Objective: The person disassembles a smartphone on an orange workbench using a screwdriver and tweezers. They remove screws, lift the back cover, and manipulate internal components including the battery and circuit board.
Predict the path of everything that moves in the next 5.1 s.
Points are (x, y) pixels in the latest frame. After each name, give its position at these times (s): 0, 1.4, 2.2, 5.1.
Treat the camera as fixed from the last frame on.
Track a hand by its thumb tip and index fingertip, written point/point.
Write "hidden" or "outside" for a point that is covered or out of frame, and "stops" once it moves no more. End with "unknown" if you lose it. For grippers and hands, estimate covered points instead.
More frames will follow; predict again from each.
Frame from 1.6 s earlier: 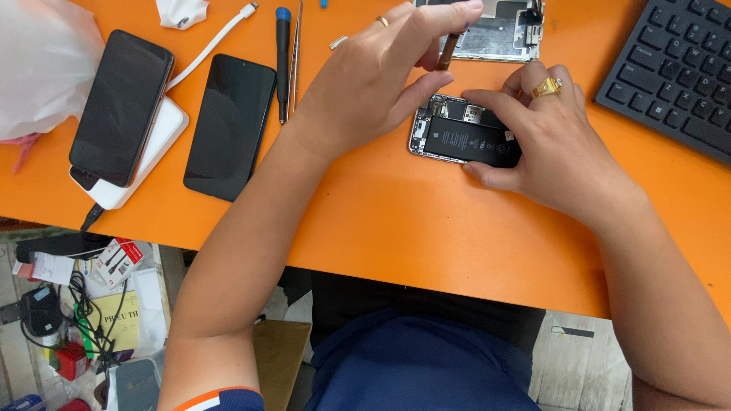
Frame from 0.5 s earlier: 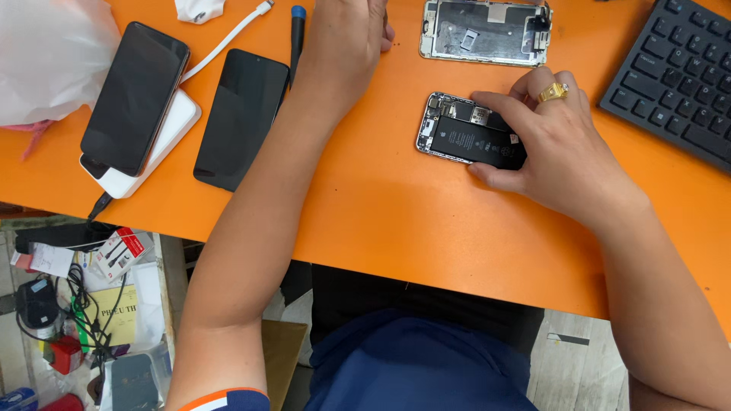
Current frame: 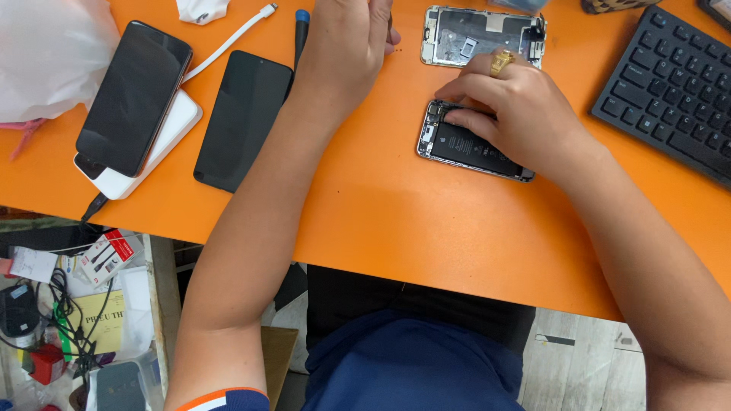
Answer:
brown precision screwdriver: (389, 27) hidden (444, 38) (385, 9)
left hand: outside/(386, 16) outside/(358, 9) (455, 53)/(447, 37) outside/(368, 18)
right hand: (448, 114)/(445, 96) (432, 6)/(436, 28) (428, 158)/(448, 95) (458, 172)/(472, 96)

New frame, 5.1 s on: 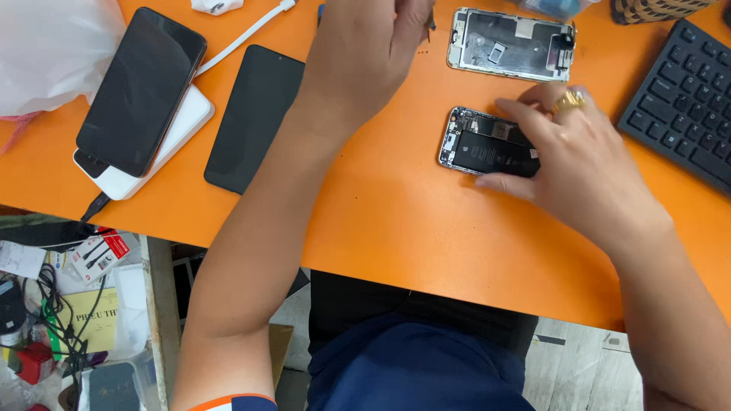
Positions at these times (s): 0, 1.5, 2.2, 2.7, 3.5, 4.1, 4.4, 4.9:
opened smartphone body with black battery: (497, 146) (508, 142) (512, 143) (514, 141) (513, 150) stops
brown precision screwdriver: (429, 14) (492, 64) (504, 75) (491, 92) (477, 88) (476, 100) stops
left hand: outside/(409, 22) (486, 87)/(516, 30) (486, 91)/(534, 43) (491, 103)/(513, 74) (474, 91)/(497, 65) (474, 83)/(493, 71) stops
right hand: (481, 182)/(501, 106) (486, 177)/(505, 103) (486, 175)/(503, 103) (485, 173)/(503, 100) (472, 83)/(484, 84) (473, 79)/(509, 85) (475, 82)/(490, 100) (482, 79)/(493, 99)

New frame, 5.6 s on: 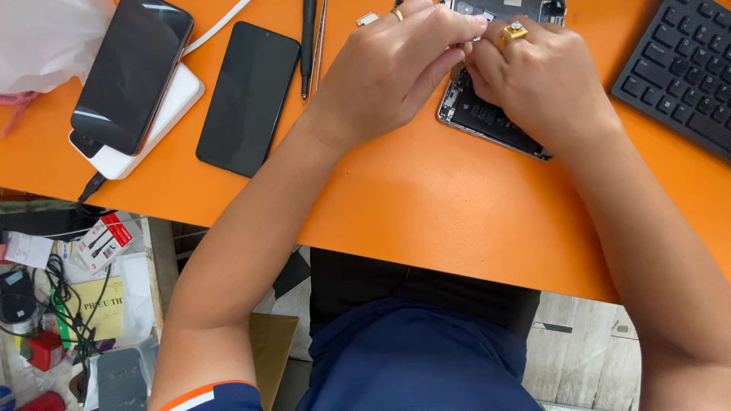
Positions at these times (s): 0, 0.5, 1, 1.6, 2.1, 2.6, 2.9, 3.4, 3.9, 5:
opened smartphone body with black battery: (500, 114) (500, 114) (500, 114) (511, 107) (513, 108) (513, 106) (513, 107) (512, 108) (512, 106) (554, 88)
brown precision screwdriver: (459, 64) (459, 59) (472, 50) (492, 41) (483, 40) (462, 29) (465, 36) (483, 52) (468, 39) (409, 4)
left hand: (454, 47)/(472, 37) (458, 46)/(472, 32) (467, 44)/(496, 26) (482, 51)/(517, 13) (476, 62)/(500, 5) (464, 52)/outside (465, 63)/(487, 3) (475, 64)/(521, 16) (464, 64)/(485, 3) outside
right hand: (478, 45)/(491, 58) (468, 24)/(462, 30) unknown

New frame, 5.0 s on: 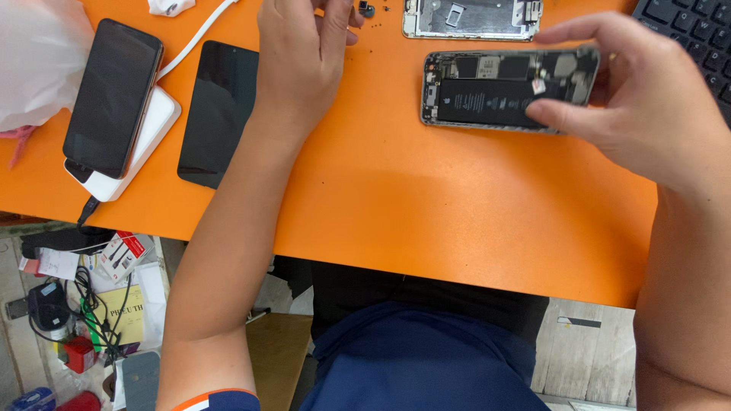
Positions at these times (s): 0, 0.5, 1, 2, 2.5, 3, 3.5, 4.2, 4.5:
opened smartphone body with black battery: (509, 89) (524, 66) (524, 69) (521, 67) (512, 71) stops
brown precision screwdriver: (353, 14) (460, 77) (459, 70) (475, 85) (470, 81) (478, 88) (472, 88) (470, 87) (466, 87)
left hand: outside (465, 91)/(483, 33) (470, 94)/(482, 28) (470, 93)/(515, 54) (482, 92)/(512, 50) (477, 87)/(514, 60) (478, 91)/(510, 60) (472, 89)/(504, 59) (469, 91)/(503, 58)
right hand: (534, 111)/(543, 45) (555, 45)/(563, 32) (549, 52)/(556, 31) (549, 49)/(558, 11) (536, 50)/(548, 8) (538, 50)/(547, 10) (536, 50)/(543, 10) (536, 53)/(548, 11) (541, 52)/(546, 10)

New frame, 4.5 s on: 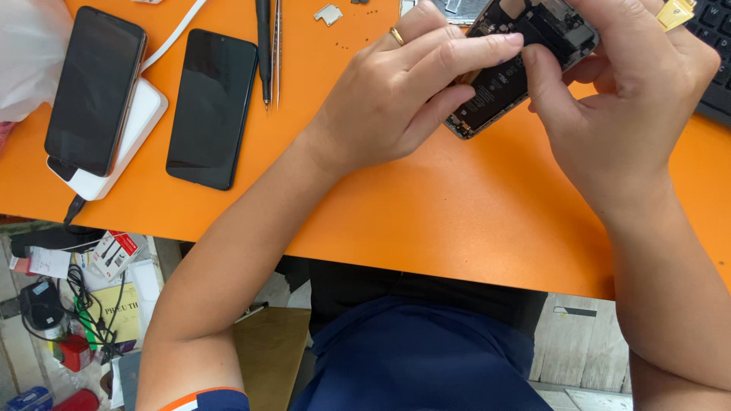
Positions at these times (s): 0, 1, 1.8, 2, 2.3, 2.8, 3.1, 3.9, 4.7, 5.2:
opened smartphone body with black battery: (515, 60) (484, 108) (466, 108) (463, 107) (460, 105) (457, 105) (456, 104) (449, 104) stops
brown precision screwdriver: (467, 76) (346, 6) (341, 6) (390, 21) (403, 37) (410, 36) (408, 39) (401, 36) outside outside
left hand: (470, 81)/(507, 45) outside outside (404, 25)/(398, 19) (418, 41)/(407, 28) (423, 47)/(415, 29) (422, 42)/(414, 33) (417, 27)/(408, 22) outside outside
right hand: (545, 38)/outside (498, 134)/(520, 39) (440, 154)/(456, 65) (437, 146)/(449, 71) (437, 146)/(450, 71) (436, 145)/(453, 69) (436, 145)/(449, 68) (413, 116)/(424, 87) (373, 11)/(375, 16) (366, 3)/(361, 14)

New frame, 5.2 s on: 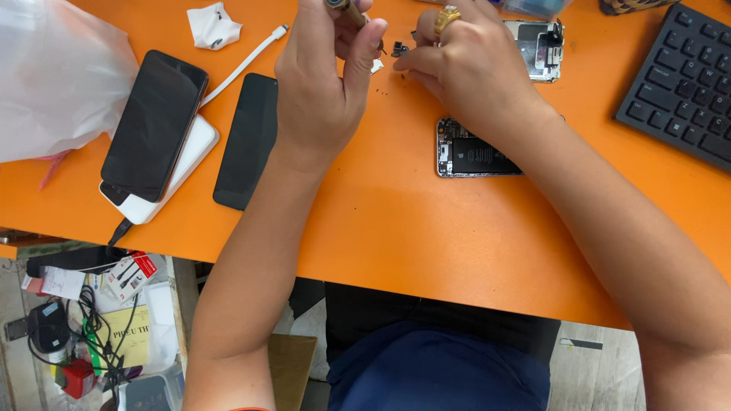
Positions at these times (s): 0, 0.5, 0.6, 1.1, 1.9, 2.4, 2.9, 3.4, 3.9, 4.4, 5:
opened smartphone body with black battery: (499, 147) (501, 141) (504, 134) (511, 135) (505, 131) (507, 123) (511, 124) (512, 129) stops
brown precision screwdriver: (354, 17) (400, 40) (407, 37) (431, 53) (437, 57) (448, 79) (457, 96) (467, 107) (469, 107) (470, 103) (468, 96)
left hand: (375, 23)/(364, 14) (416, 42)/(411, 29) (425, 52)/(422, 26) (444, 70)/(426, 18) (449, 78)/(430, 29) (461, 99)/(451, 43) (464, 116)/(471, 64) (465, 119)/(486, 83) (471, 118)/(490, 79) (465, 119)/(495, 74) (460, 116)/(483, 61)
right hand: (407, 56)/(402, 64) (479, 181)/(492, 103) (480, 178)/(493, 101) (481, 183)/(488, 105) (479, 178)/(490, 101) (489, 169)/(502, 93) stops

